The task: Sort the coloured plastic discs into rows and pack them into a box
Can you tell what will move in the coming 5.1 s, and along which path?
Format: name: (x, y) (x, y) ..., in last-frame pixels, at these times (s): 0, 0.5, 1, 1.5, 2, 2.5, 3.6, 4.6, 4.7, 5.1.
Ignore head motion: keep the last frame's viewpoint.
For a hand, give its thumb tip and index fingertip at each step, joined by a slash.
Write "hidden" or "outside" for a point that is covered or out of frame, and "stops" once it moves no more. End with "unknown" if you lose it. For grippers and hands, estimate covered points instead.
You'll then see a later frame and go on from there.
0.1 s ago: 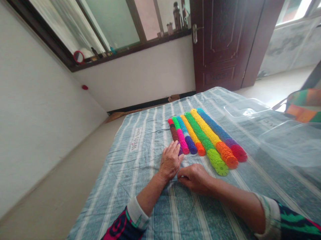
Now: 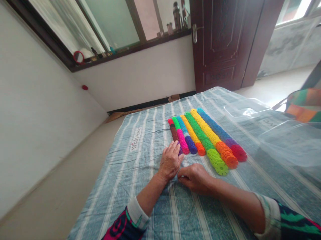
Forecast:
left hand: (182, 155)/(182, 145) (183, 156)/(182, 146) (184, 158)/(181, 147) (187, 156)/(177, 140) (188, 158)/(178, 141) (190, 155)/(178, 137) (195, 156)/(184, 137) (183, 138)/(172, 131) (183, 139)/(172, 130) (185, 140)/(173, 131)

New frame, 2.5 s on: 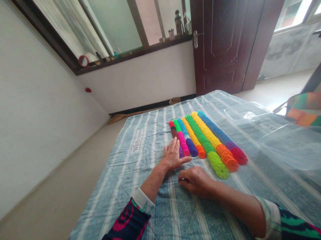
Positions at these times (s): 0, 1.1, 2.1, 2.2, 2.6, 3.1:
left hand: (191, 158)/(179, 140) (196, 158)/(185, 139) (183, 141)/(172, 133) (184, 141)/(173, 132) (186, 142)/(174, 133) (186, 143)/(174, 134)

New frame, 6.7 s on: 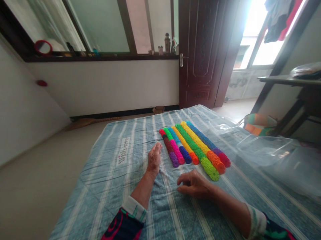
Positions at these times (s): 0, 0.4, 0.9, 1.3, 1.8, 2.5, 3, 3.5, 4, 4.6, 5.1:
small clear plastic box: (224, 127) (224, 127) (224, 127) (224, 127) (224, 127) (224, 127) (224, 127) (224, 127) (223, 127) (214, 123) (159, 169)
left hand: (159, 144)/(162, 144) (158, 144)/(162, 143) (159, 144)/(162, 143) (159, 144)/(162, 143) (158, 144)/(162, 143) (158, 144)/(162, 144) (158, 143)/(161, 143) (157, 144)/(161, 144) (158, 144)/(161, 144) (156, 144)/(160, 144) (145, 141)/(152, 141)
right hand: (179, 190)/(178, 190) (179, 190)/(178, 189) (180, 191)/(178, 190) (180, 192)/(178, 192) (180, 190)/(177, 191) (179, 188)/(176, 190) (180, 184)/(177, 188) (205, 137)/(204, 140) (215, 132)/(215, 132) (213, 130)/(212, 133) (179, 183)/(176, 193)

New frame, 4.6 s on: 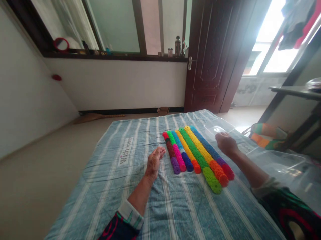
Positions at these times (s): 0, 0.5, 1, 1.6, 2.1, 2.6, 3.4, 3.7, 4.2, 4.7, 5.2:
small clear plastic box: (220, 131) (160, 174) (159, 187) (157, 192) stops
left hand: (159, 147)/(163, 147) (148, 144)/(155, 144) (149, 156)/(153, 155) (151, 166)/(149, 168) (149, 166)/(145, 169) (147, 166)/(143, 169) (147, 166)/(142, 169) (147, 165)/(143, 169) (149, 162)/(143, 168) stops
right hand: (218, 138)/(217, 141) (180, 193)/(176, 203) (182, 192)/(175, 196) (182, 191)/(169, 187) (182, 194)/(172, 185) (180, 196)/(171, 190) (180, 196)/(170, 191) (180, 196)/(170, 191) (180, 195)/(170, 187) (181, 194)/(172, 184) (181, 194)/(172, 183)

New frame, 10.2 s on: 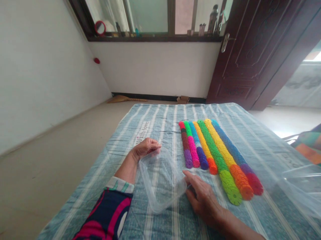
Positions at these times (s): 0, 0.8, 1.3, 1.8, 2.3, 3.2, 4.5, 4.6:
small clear plastic box: (163, 179) (164, 181) (164, 182) (165, 182) (164, 181) (165, 181) (164, 194) (164, 194)
stack of purple plastic discs: (189, 163) (189, 163) (189, 163) (188, 162) (188, 162) (188, 164) (143, 183) (145, 184)
left hand: (162, 147)/(157, 152) (162, 148)/(158, 154) (162, 150)/(158, 154) (163, 150)/(159, 154) (163, 149)/(159, 154) (163, 150)/(159, 154) (149, 165)/(149, 170) (148, 169)/(150, 171)
right hand: (190, 190)/(182, 173) (189, 167)/(186, 151) (191, 168)/(187, 152) (191, 167)/(187, 153) (192, 166)/(188, 157) (193, 164)/(191, 164) (154, 179)/(149, 184) (154, 178)/(149, 184)

